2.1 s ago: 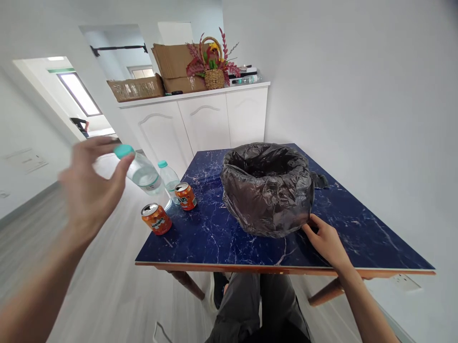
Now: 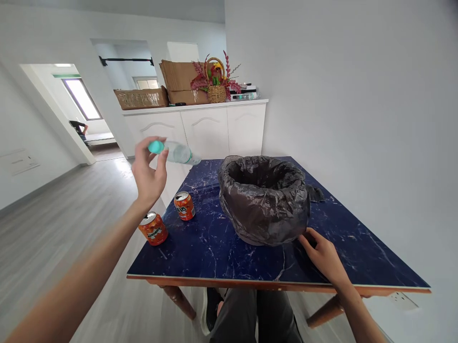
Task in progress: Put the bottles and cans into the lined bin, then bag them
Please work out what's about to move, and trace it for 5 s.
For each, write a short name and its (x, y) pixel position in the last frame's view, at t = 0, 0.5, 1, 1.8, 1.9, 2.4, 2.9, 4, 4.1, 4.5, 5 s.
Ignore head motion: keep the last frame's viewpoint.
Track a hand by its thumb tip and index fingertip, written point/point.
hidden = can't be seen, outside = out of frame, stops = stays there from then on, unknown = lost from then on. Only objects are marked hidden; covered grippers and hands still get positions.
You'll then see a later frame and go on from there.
clear plastic bottle with teal cap: (175, 152) (262, 176) (269, 185) stops
orange soda can: (185, 207) (185, 207) (185, 207) (195, 208) (196, 204) (253, 161) (246, 180) stops
orange soda can: (153, 230) (153, 230) (153, 230) (153, 230) (153, 230) (153, 230) (153, 230) (267, 168) (263, 170) stops
black trash bag: (264, 200) (264, 200) (264, 200) (264, 200) (264, 200) (264, 200) (264, 200) (264, 200) (264, 200) (264, 200) (269, 188)
left hand: (168, 150)/(161, 139) (266, 170)/(274, 162) (198, 159)/(195, 151) (200, 199)/(200, 195) (199, 195)/(199, 192) (254, 146)/(251, 140) (171, 195)/(169, 192) (257, 144)/(260, 146) (241, 143)/(246, 143) (218, 170)/(220, 186) (222, 166)/(217, 163)
right hand: (298, 234)/(296, 234) (297, 232)/(294, 232) (298, 233)/(296, 235) (298, 233)/(295, 233) (297, 233)/(295, 233) (297, 233)/(295, 232) (299, 234)/(296, 234) (296, 232)/(293, 232) (297, 232)/(293, 232) (307, 209)/(295, 213) (304, 161)/(304, 164)

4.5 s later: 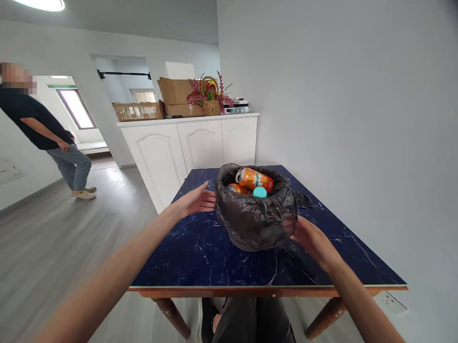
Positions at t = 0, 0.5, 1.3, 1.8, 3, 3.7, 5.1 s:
black trash bag: (256, 212) (259, 195) (258, 162) (255, 174) (252, 165) (250, 161) (178, 220)
left hand: (214, 181)/(216, 195) (217, 176)/(213, 174) (198, 139)/(192, 142) (191, 155)/(202, 160) (230, 140)/(229, 145) (225, 134)/(226, 136) (133, 164)/(122, 164)
right hand: (295, 215)/(286, 220) (290, 172)/(290, 175) (331, 126)/(326, 135) (331, 156)/(315, 163) (275, 144)/(273, 148) (275, 145)/(273, 140) (227, 142)/(215, 144)

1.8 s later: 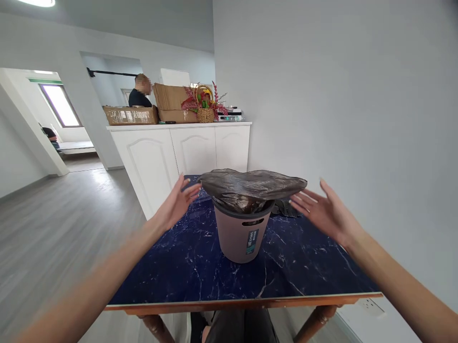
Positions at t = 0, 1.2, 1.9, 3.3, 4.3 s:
black trash bag: (248, 189) (246, 179) (243, 173) (175, 240) (191, 278)
left hand: (187, 170)/(197, 174) (225, 154)/(224, 159) (220, 147)/(221, 149) (130, 182)/(120, 184) (186, 227)/(184, 222)
right hand: (317, 175)/(302, 179) (267, 159)/(265, 163) (267, 159)/(266, 155) (223, 167)/(212, 166) (210, 219)/(208, 237)

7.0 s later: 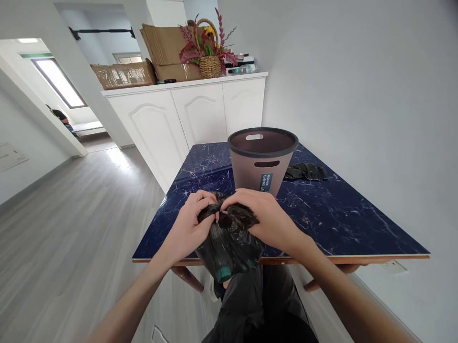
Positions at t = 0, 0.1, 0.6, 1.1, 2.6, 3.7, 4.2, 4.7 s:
black trash bag: (228, 241) (229, 241) (227, 241) (220, 237) (370, 249) (347, 193) (359, 198) (359, 198)
left hand: (215, 213)/(216, 222) (215, 214)/(217, 222) (229, 197)/(222, 217) (200, 194)/(200, 203) (194, 210)/(198, 215) (200, 215)/(200, 218) (203, 213)/(201, 216) (213, 204)/(211, 208)
right hand: (237, 215)/(224, 215) (242, 211)/(228, 207) (236, 207)/(228, 212) (249, 238)/(242, 232) (371, 213)/(382, 210) (354, 184)/(365, 175) (354, 211)/(355, 199) (282, 204)/(278, 190)

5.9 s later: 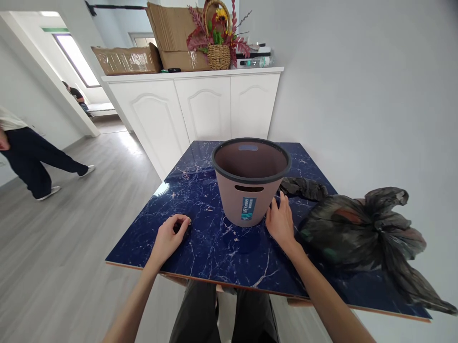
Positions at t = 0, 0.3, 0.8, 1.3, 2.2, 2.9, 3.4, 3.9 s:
spare black trash bag: (303, 189) (303, 189) (304, 194) (287, 205) (270, 235) (208, 284) (172, 311) (172, 292)
left hand: (190, 219)/(189, 223) (188, 222)/(189, 226) (186, 226)/(188, 229) (187, 226)/(189, 229) (187, 227)/(189, 230) (146, 314)/(172, 297) (140, 293)/(142, 310) (104, 259)/(116, 264)
right hand: (270, 207)/(271, 197) (270, 207)/(271, 196) (273, 202)/(277, 192) (267, 228)/(269, 219) (257, 263)/(255, 249) (230, 303)/(232, 272) (210, 307)/(242, 257) (221, 302)/(225, 315)

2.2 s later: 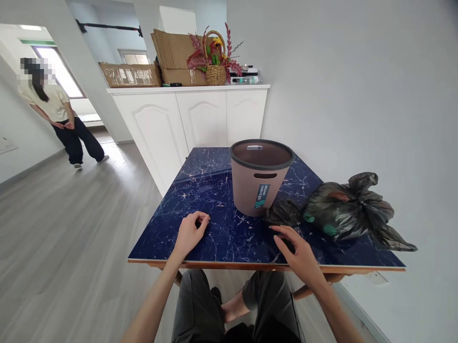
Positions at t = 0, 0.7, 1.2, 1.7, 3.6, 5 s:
spare black trash bag: (283, 213) (241, 252) (219, 270) (211, 262) (213, 286) (240, 280)
left hand: (209, 216)/(208, 220) (208, 262)/(221, 255) (196, 251)/(198, 267) (165, 226)/(163, 239) (187, 315)/(163, 326) (202, 229)/(202, 221)
right hand: (276, 236)/(271, 228) (272, 246)/(265, 232) (251, 260)/(266, 228) (257, 260)/(259, 276) (242, 259)/(237, 260) (261, 270)/(255, 266)

